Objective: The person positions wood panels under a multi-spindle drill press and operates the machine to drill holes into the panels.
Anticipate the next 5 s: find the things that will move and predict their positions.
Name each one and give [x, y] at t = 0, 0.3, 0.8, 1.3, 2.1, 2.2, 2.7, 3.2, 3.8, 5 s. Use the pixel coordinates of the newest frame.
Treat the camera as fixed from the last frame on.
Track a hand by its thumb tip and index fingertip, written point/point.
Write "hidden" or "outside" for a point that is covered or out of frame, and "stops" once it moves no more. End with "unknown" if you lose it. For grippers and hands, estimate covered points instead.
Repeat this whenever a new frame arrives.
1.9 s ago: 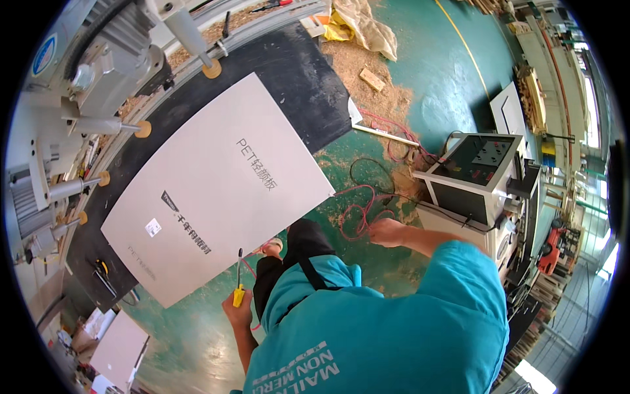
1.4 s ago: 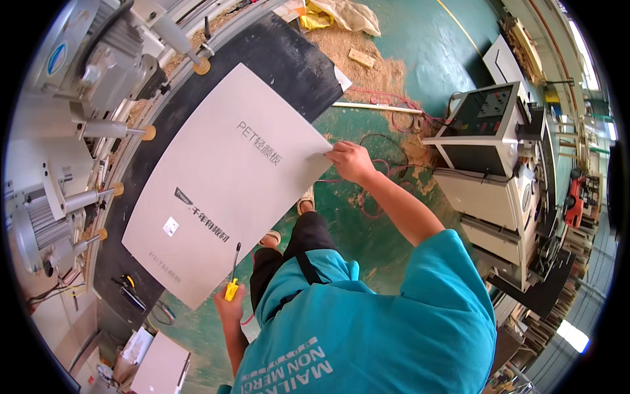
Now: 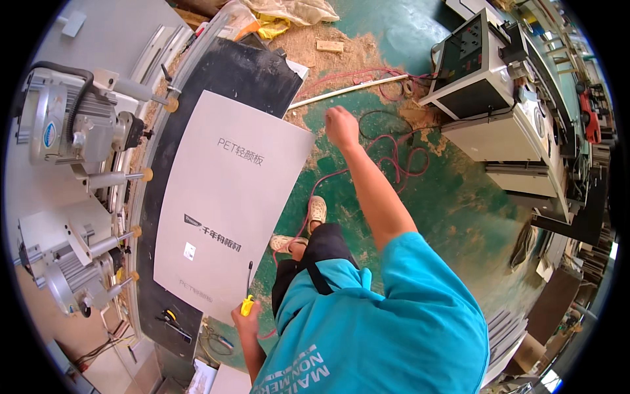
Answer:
yellow air blow gun with pink hose: [247, 305] [249, 306] [248, 309] [257, 315] [250, 315] [247, 319] [224, 338] [223, 361] [237, 375] [224, 353]
small flat metal scraper: hidden [297, 173] [270, 213] [289, 130] [298, 150] [282, 184] [277, 213] hidden hidden [177, 237]
left hand: [256, 301]/[255, 306] [258, 302]/[257, 308] [258, 305]/[257, 308] [263, 313]/[259, 316] [258, 312]/[255, 316] [255, 315]/[252, 320] [230, 337]/[230, 340] [227, 357]/[229, 359] [241, 372]/[242, 372] [226, 351]/[229, 354]
right hand: [329, 118]/[327, 117] [307, 170]/[301, 167] [287, 210]/[281, 207] [306, 121]/[303, 120] [309, 157]/[300, 153] [294, 194]/[283, 186] [281, 225]/[277, 219] [237, 327]/[236, 326] [245, 344]/[244, 341] [183, 239]/[181, 236]

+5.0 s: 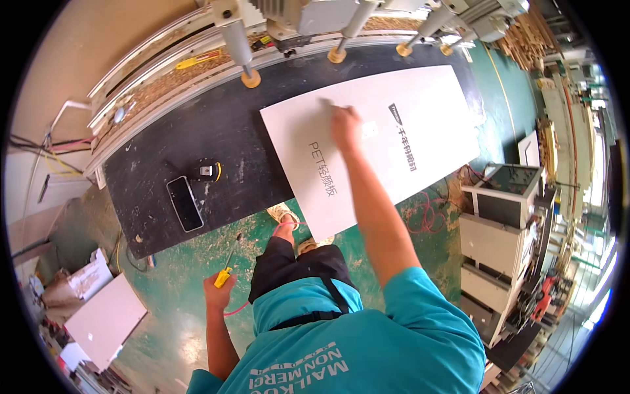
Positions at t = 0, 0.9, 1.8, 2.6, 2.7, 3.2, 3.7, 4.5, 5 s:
pale PET-faced wood panel: [384, 138] [384, 138] [384, 138] [384, 138] [384, 138] [384, 138] [384, 138] [371, 146] [369, 142]
yellow air blow gun with pink hose: [223, 277] [294, 302] [278, 289] [276, 290] [273, 287] [290, 263] [310, 241] [464, 234] [439, 259]
small flat metal scraper: [333, 107] [380, 208] [292, 202] [276, 173] [287, 163] [412, 63] outside hidden hidden
left hand: [232, 276]/[229, 282] [299, 301]/[291, 303] [287, 287]/[282, 291] [284, 284]/[279, 290] [284, 283]/[279, 289] [302, 268]/[289, 265] [323, 236]/[314, 229] [281, 120]/[269, 102] [290, 156]/[281, 139]
right hand: [340, 116]/[336, 111] [381, 218]/[381, 213] [311, 202]/[299, 204] [294, 176]/[284, 175] [317, 231]/[311, 229] [412, 60]/[413, 52] outside [459, 237]/[455, 231] [429, 267]/[427, 255]

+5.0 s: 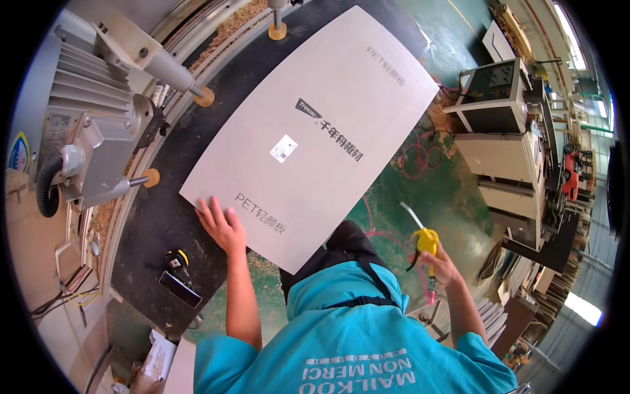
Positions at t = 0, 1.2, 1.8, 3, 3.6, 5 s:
pale PET-faced wood panel: [310, 138] [316, 119] [309, 65] [296, 134] [282, 121] [264, 113]
yellow air blow gun with pink hose: [426, 243] [474, 140] [529, 108] [412, 130] [406, 89] [494, 139]
left hand: [230, 210]/[215, 199] [351, 191]/[341, 172] [293, 179]/[279, 136] [260, 85]/[243, 95] [258, 248]/[220, 247] [259, 269]/[241, 270]
right hand: [416, 258]/[411, 242] [474, 149]/[476, 137] [528, 114]/[523, 103] [401, 124]/[395, 125] [393, 91]/[395, 97] [490, 133]/[484, 137]

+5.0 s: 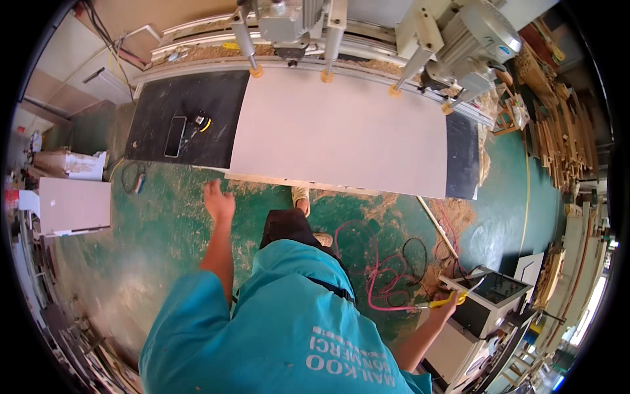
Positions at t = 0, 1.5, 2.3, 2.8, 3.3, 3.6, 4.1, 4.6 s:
yellow air blow gun with pink hose: [458, 297] [210, 232] [318, 322] [344, 338] [372, 333] [406, 321] [432, 316] [437, 316]
small flat metal scraper: hidden [285, 85] [235, 157] [304, 177] [388, 167] [436, 190] [426, 126] [426, 161]
left hand: [225, 194]/[217, 179] [211, 221]/[219, 219] [312, 313]/[311, 307] [337, 331]/[335, 324] [368, 326]/[366, 319] [402, 314]/[399, 308] [431, 308]/[425, 304] [436, 307]/[430, 304]
right hand: [459, 290]/[452, 290] [278, 84]/[281, 86] [236, 155]/[237, 155] [308, 174]/[308, 174] [395, 168]/[391, 171] [448, 192]/[445, 194] [430, 126]/[426, 122] [434, 162]/[430, 161]

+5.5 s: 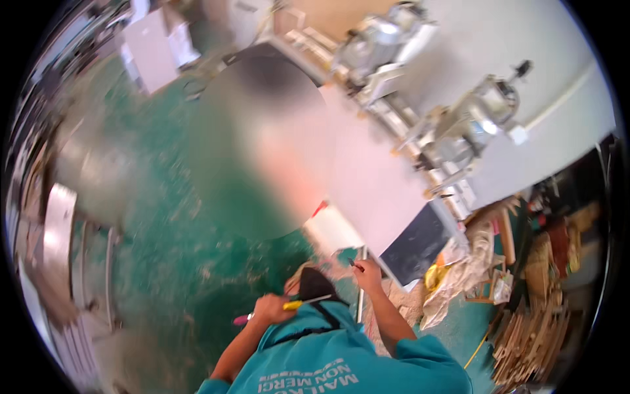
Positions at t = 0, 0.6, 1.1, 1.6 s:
pale PET-faced wood panel: [359, 177] [359, 177] [359, 177] [346, 181]
yellow air blow gun with pink hose: [291, 305] [258, 183] [340, 163] [360, 257]
small flat metal scraper: [354, 264] [495, 119] hidden hidden
left hand: [294, 311]/[284, 306] [270, 181]/[270, 182] [318, 164]/[336, 159] [302, 172]/[325, 161]
right hand: [353, 266]/[354, 263] [498, 124]/[500, 123] [332, 163]/[344, 164] [351, 247]/[357, 251]

